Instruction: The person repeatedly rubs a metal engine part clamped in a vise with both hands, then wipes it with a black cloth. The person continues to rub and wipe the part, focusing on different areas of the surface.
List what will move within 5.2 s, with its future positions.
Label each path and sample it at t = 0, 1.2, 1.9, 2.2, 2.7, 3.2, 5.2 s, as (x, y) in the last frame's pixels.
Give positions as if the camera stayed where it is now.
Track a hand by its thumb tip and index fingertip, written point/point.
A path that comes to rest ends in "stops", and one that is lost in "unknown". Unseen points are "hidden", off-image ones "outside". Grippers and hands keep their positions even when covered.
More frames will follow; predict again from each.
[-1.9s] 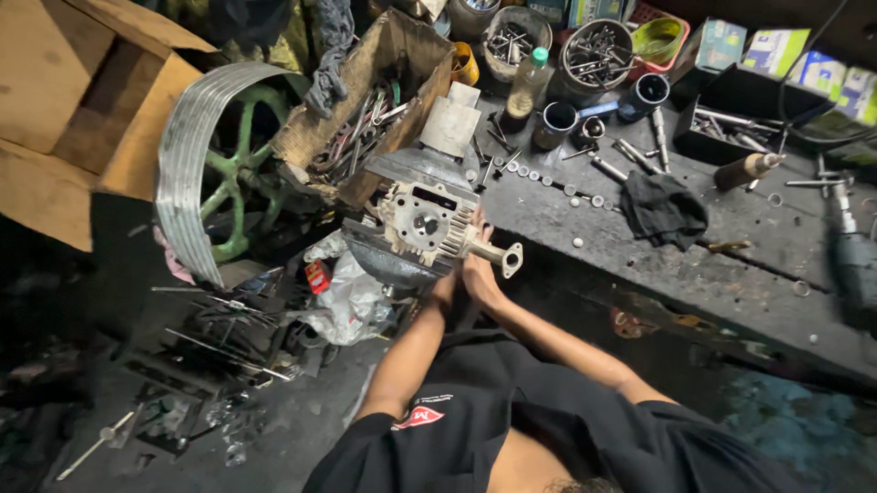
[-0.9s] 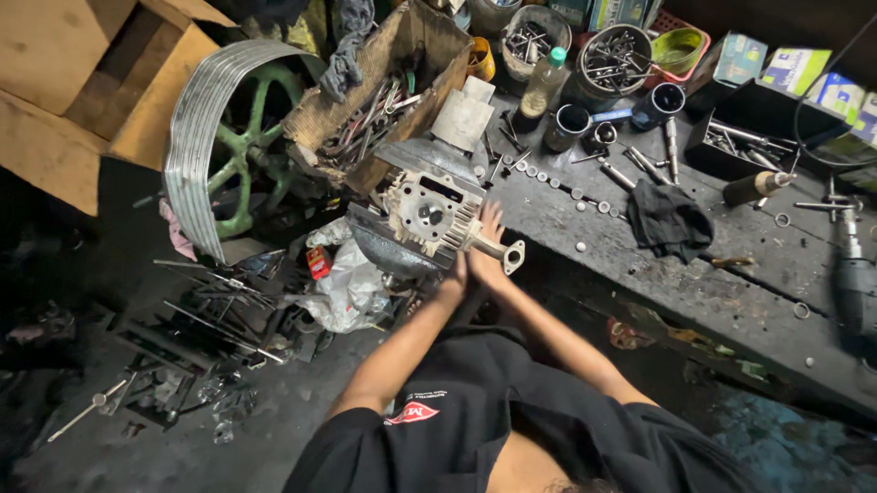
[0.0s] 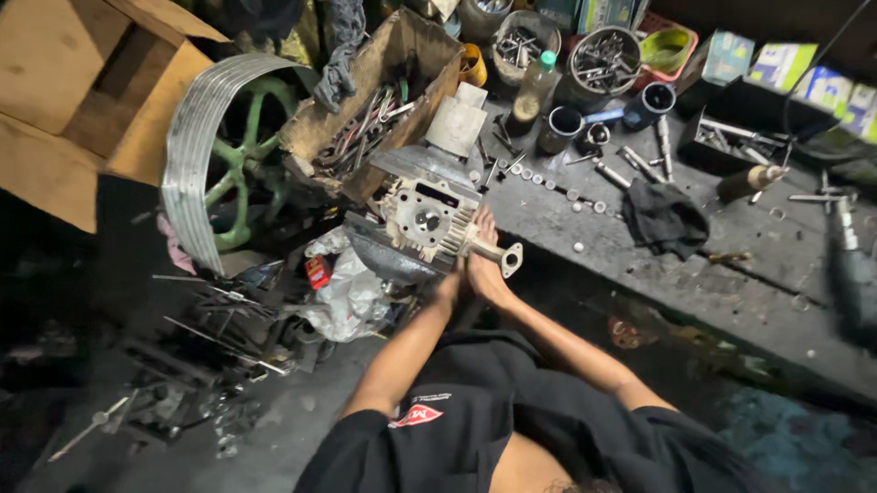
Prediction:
left hand: (459, 254)/(480, 239) (458, 247)/(479, 237) (451, 232)/(476, 220) (459, 236)/(476, 224) (455, 230)/(470, 217) (453, 233)/(467, 224) (473, 248)/(471, 224)
right hand: (471, 223)/(485, 194) (469, 204)/(490, 175) (472, 210)/(493, 185) (466, 206)/(490, 177) (460, 221)/(487, 187) (462, 225)/(486, 193) (463, 226)/(484, 199)

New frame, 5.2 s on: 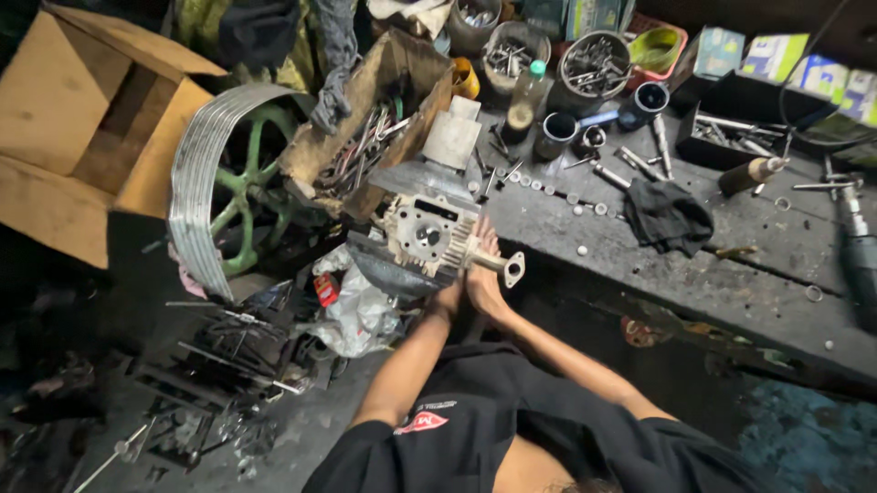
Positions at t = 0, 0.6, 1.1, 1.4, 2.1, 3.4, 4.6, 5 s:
left hand: (477, 257)/(474, 232) (462, 256)/(473, 241) (469, 253)/(479, 237) (465, 235)/(480, 222) (467, 257)/(476, 242) stops
right hand: (466, 236)/(485, 207) (470, 226)/(494, 196) (467, 221)/(491, 192) (464, 247)/(474, 222) (464, 222)/(485, 188) (462, 235)/(475, 206) (474, 217)/(493, 187) (476, 212)/(500, 183)

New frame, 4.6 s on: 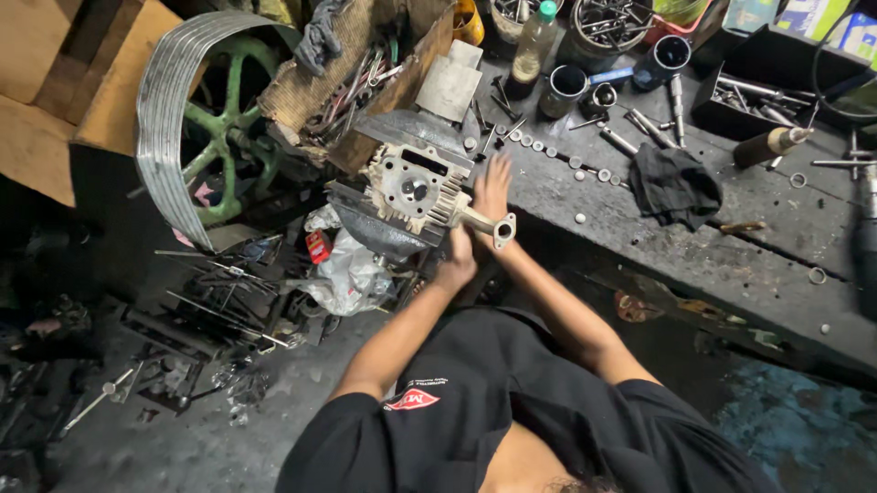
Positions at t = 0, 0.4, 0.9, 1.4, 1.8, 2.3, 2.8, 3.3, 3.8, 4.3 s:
left hand: (466, 224)/(458, 197) (466, 218)/(476, 200) (458, 214)/(472, 200) (460, 219)/(468, 206) (461, 220)/(474, 208) (459, 213)/(475, 199) (457, 219)/(471, 205) (459, 218)/(474, 205) (464, 227)/(473, 218) (462, 222)/(480, 210)

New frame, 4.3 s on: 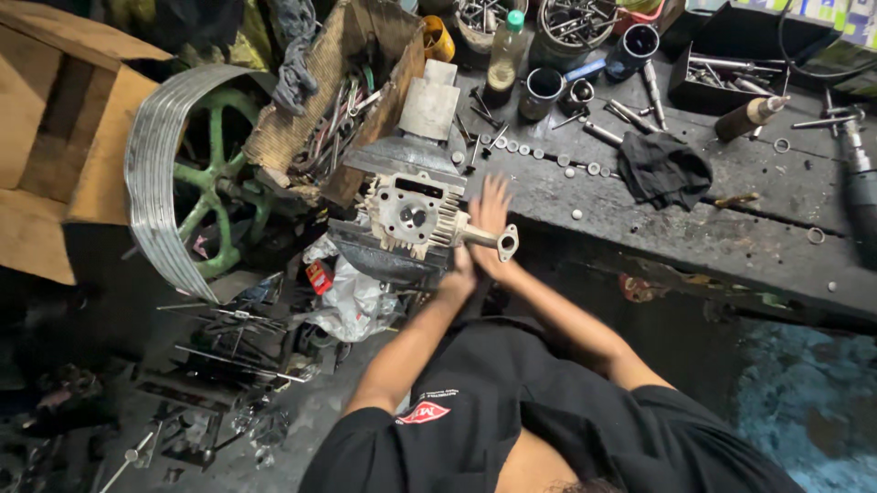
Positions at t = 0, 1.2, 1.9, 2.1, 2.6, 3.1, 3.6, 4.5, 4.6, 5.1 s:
left hand: (460, 233)/(475, 218) (459, 229)/(475, 215) (452, 225)/(470, 211) (435, 237)/(457, 217) (444, 214)/(471, 200) (453, 210)/(479, 192) (445, 221)/(466, 208) (445, 231)/(456, 216) (453, 230)/(461, 214) (457, 227)/(465, 209)
right hand: (468, 196)/(488, 168) (461, 203)/(480, 170) (466, 198)/(490, 165) (459, 212)/(482, 178) (457, 204)/(475, 172) (452, 208)/(463, 178) (447, 200)/(465, 170) (455, 204)/(474, 174) (456, 190)/(477, 159) (460, 182)/(485, 153)

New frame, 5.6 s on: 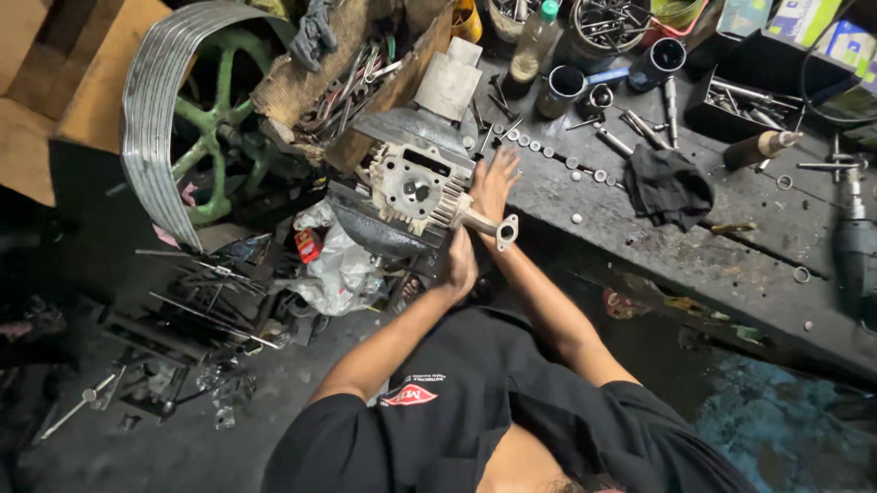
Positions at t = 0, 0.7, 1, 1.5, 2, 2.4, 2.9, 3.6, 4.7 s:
left hand: (457, 219)/(466, 203) (453, 194)/(484, 182) (460, 216)/(478, 201) (461, 213)/(474, 198) (464, 223)/(465, 201) (460, 224)/(471, 211) (451, 224)/(465, 210) (450, 213)/(464, 204) (459, 201)/(478, 185)
right hand: (464, 177)/(484, 149) (463, 203)/(476, 170) (476, 173)/(507, 146) (469, 177)/(495, 145) (462, 180)/(486, 146) (460, 183)/(483, 153) (477, 167)/(504, 144) (457, 202)/(476, 172) (458, 185)/(478, 154)

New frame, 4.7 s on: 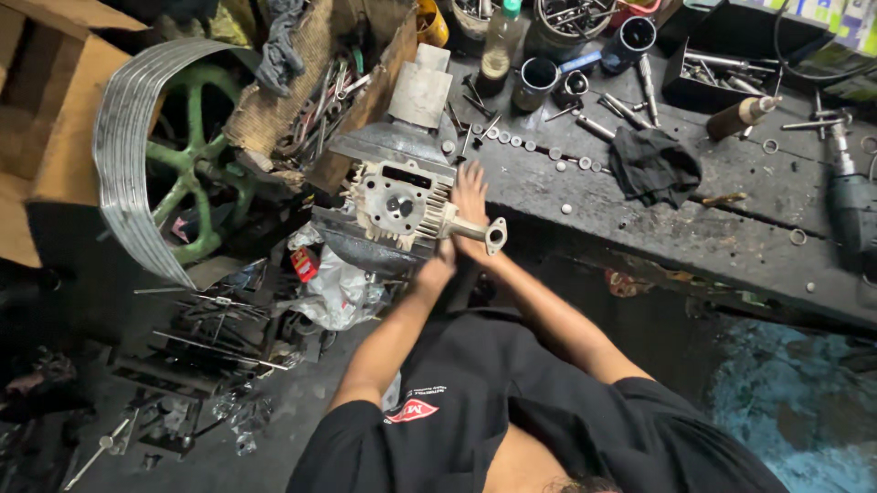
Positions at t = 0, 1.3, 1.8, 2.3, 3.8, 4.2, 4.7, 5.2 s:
round dark steel engine valve: (406, 208) (403, 204) (401, 203) (402, 202) (405, 198) (408, 196) (414, 197) (418, 195)
left hand: (448, 204)/(466, 185) (451, 229)/(446, 206) (440, 223)/(450, 211) (440, 230)/(451, 217) (446, 237)/(454, 219) (446, 222)/(455, 205) (449, 212)/(458, 195) (450, 221)/(457, 205)
right hand: (445, 188)/(461, 155) (445, 193)/(462, 163) (442, 205)/(455, 174) (442, 201)/(459, 172) (445, 201)/(463, 169) (434, 193)/(458, 154) (451, 193)/(467, 163) (450, 188)/(467, 153)

